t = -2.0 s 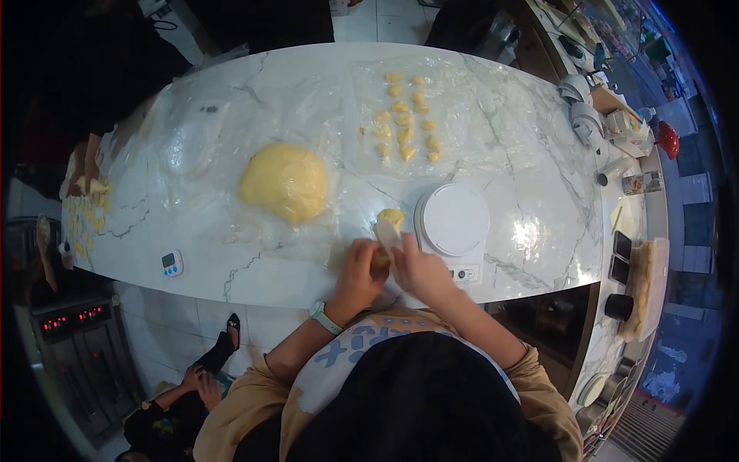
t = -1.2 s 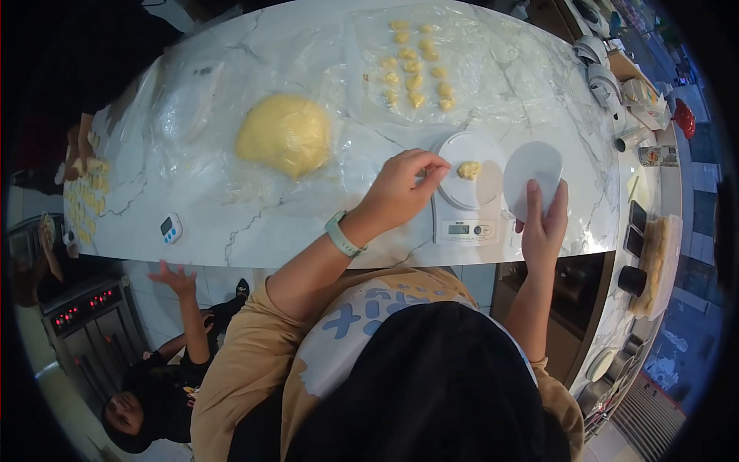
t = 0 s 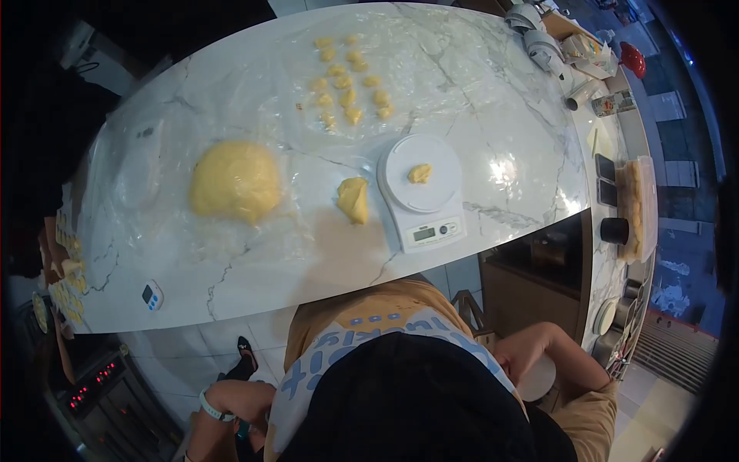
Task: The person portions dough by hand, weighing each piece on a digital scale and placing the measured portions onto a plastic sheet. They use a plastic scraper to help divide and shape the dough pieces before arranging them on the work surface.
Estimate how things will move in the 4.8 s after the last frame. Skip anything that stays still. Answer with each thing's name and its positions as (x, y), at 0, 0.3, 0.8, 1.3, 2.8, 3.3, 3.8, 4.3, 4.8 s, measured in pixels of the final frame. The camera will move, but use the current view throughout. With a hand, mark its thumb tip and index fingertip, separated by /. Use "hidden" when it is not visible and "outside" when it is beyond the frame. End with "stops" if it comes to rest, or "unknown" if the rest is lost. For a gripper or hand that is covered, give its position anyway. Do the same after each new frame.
white round plastic scraper: (536, 378) (561, 356) (546, 268) (530, 194) (525, 205) (531, 209) (528, 207) (536, 204) (535, 206)
small yellow dough piece: (420, 173) (420, 173) (420, 173) (421, 173) (426, 177) (426, 177) (426, 177) (429, 177) (280, 114)
left hand: (279, 423)/(291, 413) (338, 445)/(346, 429) (384, 406)/(375, 381) (428, 193)/(427, 169) (377, 241)/(372, 232) (367, 250)/(368, 242) (368, 216)/(363, 211) (432, 174)/(433, 167) (282, 109)/(290, 100)
right hand: (505, 390)/(491, 388) (531, 364)/(517, 356) (524, 255)/(521, 248) (533, 193)/(535, 185) (528, 198)/(530, 195) (537, 202)/(538, 197) (535, 201)/(536, 197) (542, 199)/(544, 194) (544, 201)/(544, 196)

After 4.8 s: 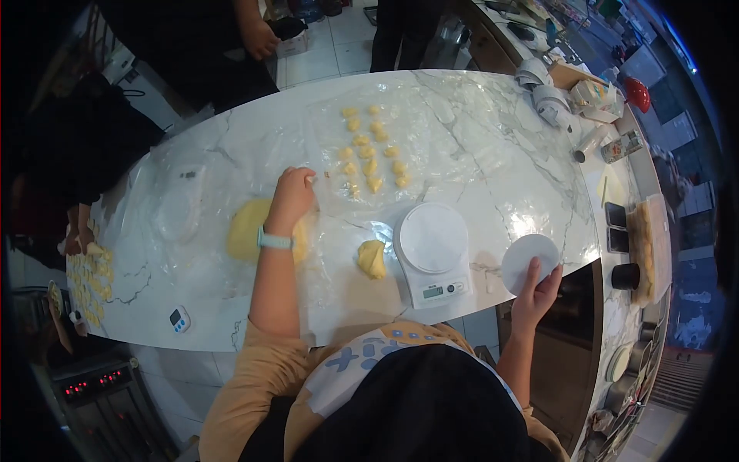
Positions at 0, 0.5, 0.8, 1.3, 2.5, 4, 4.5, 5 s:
white round plastic scraper: (531, 264) (536, 266) (489, 246) (351, 263) (521, 264) (532, 247) (350, 274) (460, 255)
medium chunk of yellow dough: (372, 259) (372, 259) (372, 259) (361, 274) (364, 249) (382, 268) (378, 269) (375, 270)
small yellow dough piece: (311, 179) (344, 151) stops
left hand: (313, 174)/(319, 167) (333, 139)/(342, 133) (344, 204)/(336, 195) (368, 282)/(359, 273) (362, 261)/(355, 247) (409, 260)/(393, 251) (360, 293)/(355, 288) (397, 270)/(399, 262)
right hand: (538, 259)/(540, 254) (543, 260)/(545, 255) (488, 247)/(493, 233) (362, 266)/(359, 253) (527, 256)/(526, 251) (538, 240)/(538, 232) (364, 283)/(361, 265) (460, 256)/(466, 242)

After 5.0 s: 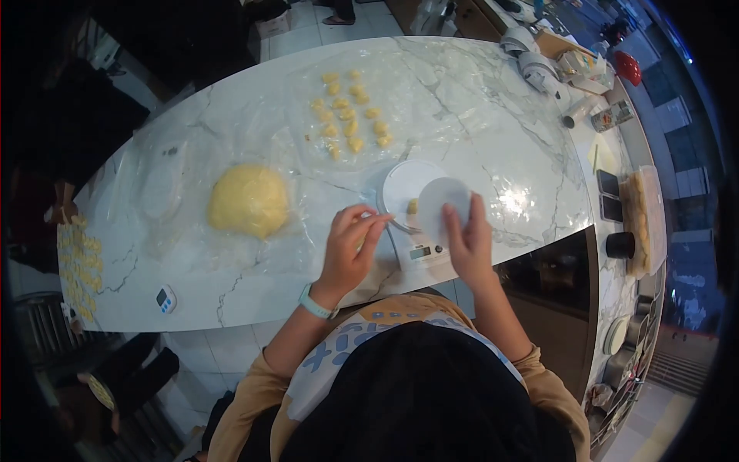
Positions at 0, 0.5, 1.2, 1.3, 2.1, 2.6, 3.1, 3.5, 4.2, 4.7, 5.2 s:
white round plastic scraper: (446, 209) (520, 221) (530, 213) (530, 214) (538, 216) (537, 211) (454, 200) (334, 237) (489, 205) (334, 250) (497, 215)
small yellow dough piece: (412, 207) (412, 207) (412, 207) (412, 207) (345, 135) (314, 105) stops
left hand: (380, 227)/(382, 218) (366, 224)/(365, 214) (350, 248)/(342, 240) (349, 248)/(341, 240) (341, 146)/(347, 140) (306, 100)/(317, 84) (335, 213)/(326, 198) (346, 255)/(338, 242) (382, 230)/(367, 212) (344, 257)/(339, 251) (369, 229)/(365, 220)
right hand: (446, 209)/(451, 195) (526, 216)/(527, 208) (535, 206)/(537, 199) (536, 207)/(538, 201) (544, 211)/(545, 205) (540, 202)/(542, 199) (450, 201)/(457, 185) (340, 237)/(336, 220) (485, 197)/(492, 191) (342, 244)/(343, 233) (492, 211)/(500, 204)

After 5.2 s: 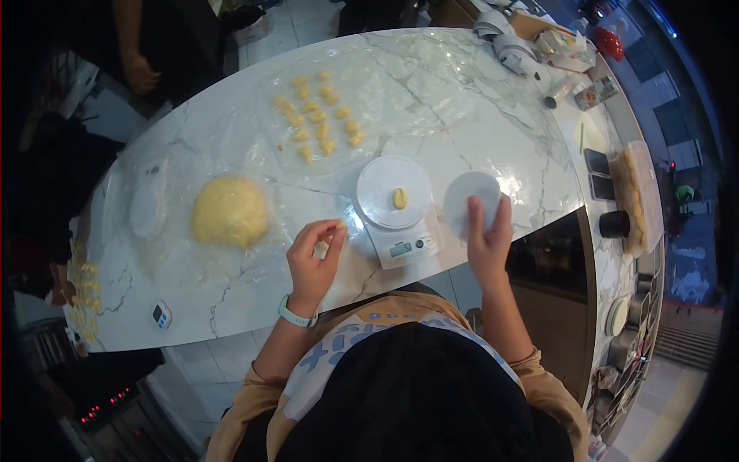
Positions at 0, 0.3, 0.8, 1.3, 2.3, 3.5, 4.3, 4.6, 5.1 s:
white round plastic scraper: (473, 206) (493, 217) (493, 217) (495, 211) (509, 205) (313, 237) (331, 228) (439, 180) (488, 189)
small yellow dough piece: (400, 199) (400, 199) (400, 199) (400, 199) (261, 99) (276, 88) stops
small yellow dough piece: hidden hidden hidden hidden hidden hidden (296, 244) (389, 200) (389, 206)
left hand: (343, 231)/(338, 222) (381, 203)/(377, 194) (387, 205)/(384, 193) (348, 259)/(342, 254) (260, 94)/(265, 89) (325, 256)/(315, 241) (305, 245)/(299, 236) (380, 208)/(378, 189) (342, 255)/(322, 233)
right hand: (468, 201)/(476, 194) (495, 209)/(501, 202) (497, 208)/(501, 203) (497, 203)/(501, 199) (512, 195)/(515, 191) (325, 242)/(322, 224) (337, 238)/(341, 215) (438, 175)/(442, 168) (493, 180)/(492, 175)

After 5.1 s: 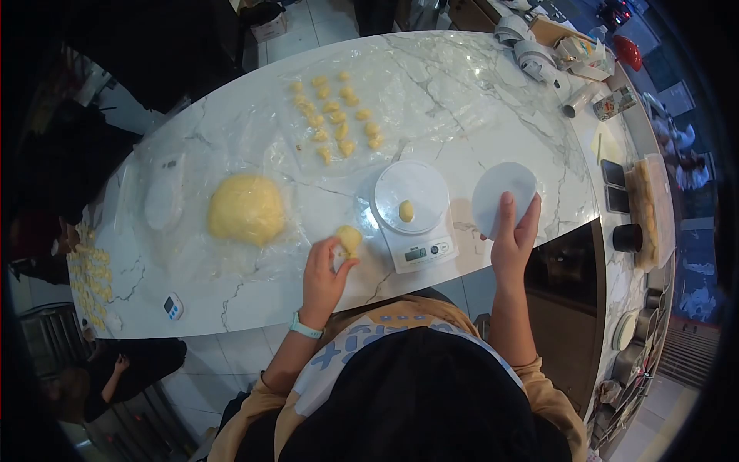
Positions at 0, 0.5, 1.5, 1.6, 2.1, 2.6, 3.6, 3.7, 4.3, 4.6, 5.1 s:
white round plastic scraper: (506, 200) (520, 200) (334, 240) (307, 281) (325, 250) (508, 195) (387, 248) (405, 243) (389, 253) (365, 258) (381, 250)
small yellow dough piece: (406, 211) (406, 211) (406, 211) (406, 211) (406, 211) (407, 215) (385, 243) (383, 246) (367, 264) hidden hidden
left hand: (357, 257)/(339, 234) (354, 239)/(355, 224) (343, 255)/(335, 247) (343, 250)/(333, 241) (336, 257)/(333, 244) (393, 216)/(416, 205) (339, 232)/(335, 224) (347, 214)/(344, 204) (365, 274)/(369, 260) (361, 269)/(362, 263) (358, 270)/(358, 264)
right hand: (511, 191)/(510, 185) (526, 194)/(526, 186) (345, 254)/(354, 232) (318, 284)/(326, 260) (334, 261)/(341, 239) (506, 193)/(515, 179) (391, 262)/(399, 238) (405, 252)/(416, 231) (394, 263)/(403, 240) (373, 269)/(376, 247) (389, 262)/(396, 235)

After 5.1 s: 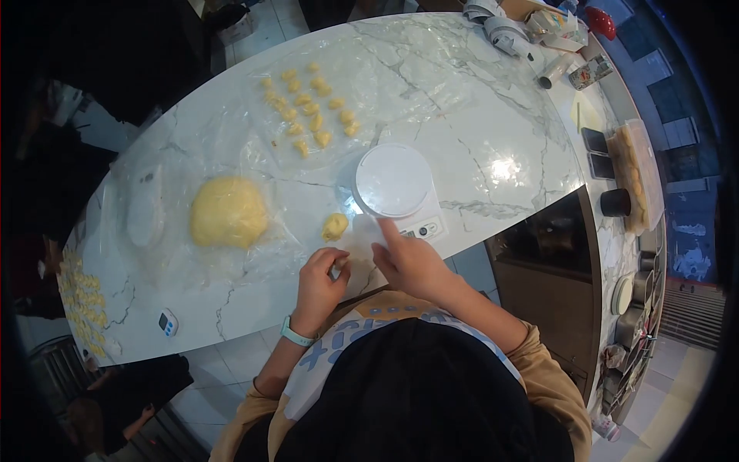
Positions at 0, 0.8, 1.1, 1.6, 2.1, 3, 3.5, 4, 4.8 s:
white round plastic scraper: (368, 237) (432, 202) (496, 194) (497, 190) (504, 187) (550, 157) (442, 154) (424, 106) (329, 207)
small yellow dough piece: hidden (385, 201) (395, 197) (395, 197) (395, 197) (395, 197) (393, 191) (384, 162) (368, 112)
clear plastic sheet: (313, 109) (313, 109) (313, 109) (313, 109) (313, 109) (313, 109) (313, 109) (328, 94) (307, 101)
left hand: (348, 261)/(347, 254) (365, 210)/(372, 200) (356, 248)/(358, 236) (329, 232)/(332, 226) (340, 234)/(332, 223) (318, 228)/(316, 218) (405, 194)/(405, 182) (374, 119)/(378, 110) (333, 238)/(320, 223)
right hand: (378, 248)/(382, 220) (426, 208)/(437, 190) (493, 193)/(502, 182) (495, 196)/(505, 183) (504, 190)/(513, 179) (557, 159)/(557, 147) (427, 127)/(424, 110) (399, 72)/(396, 72) (333, 200)/(334, 182)

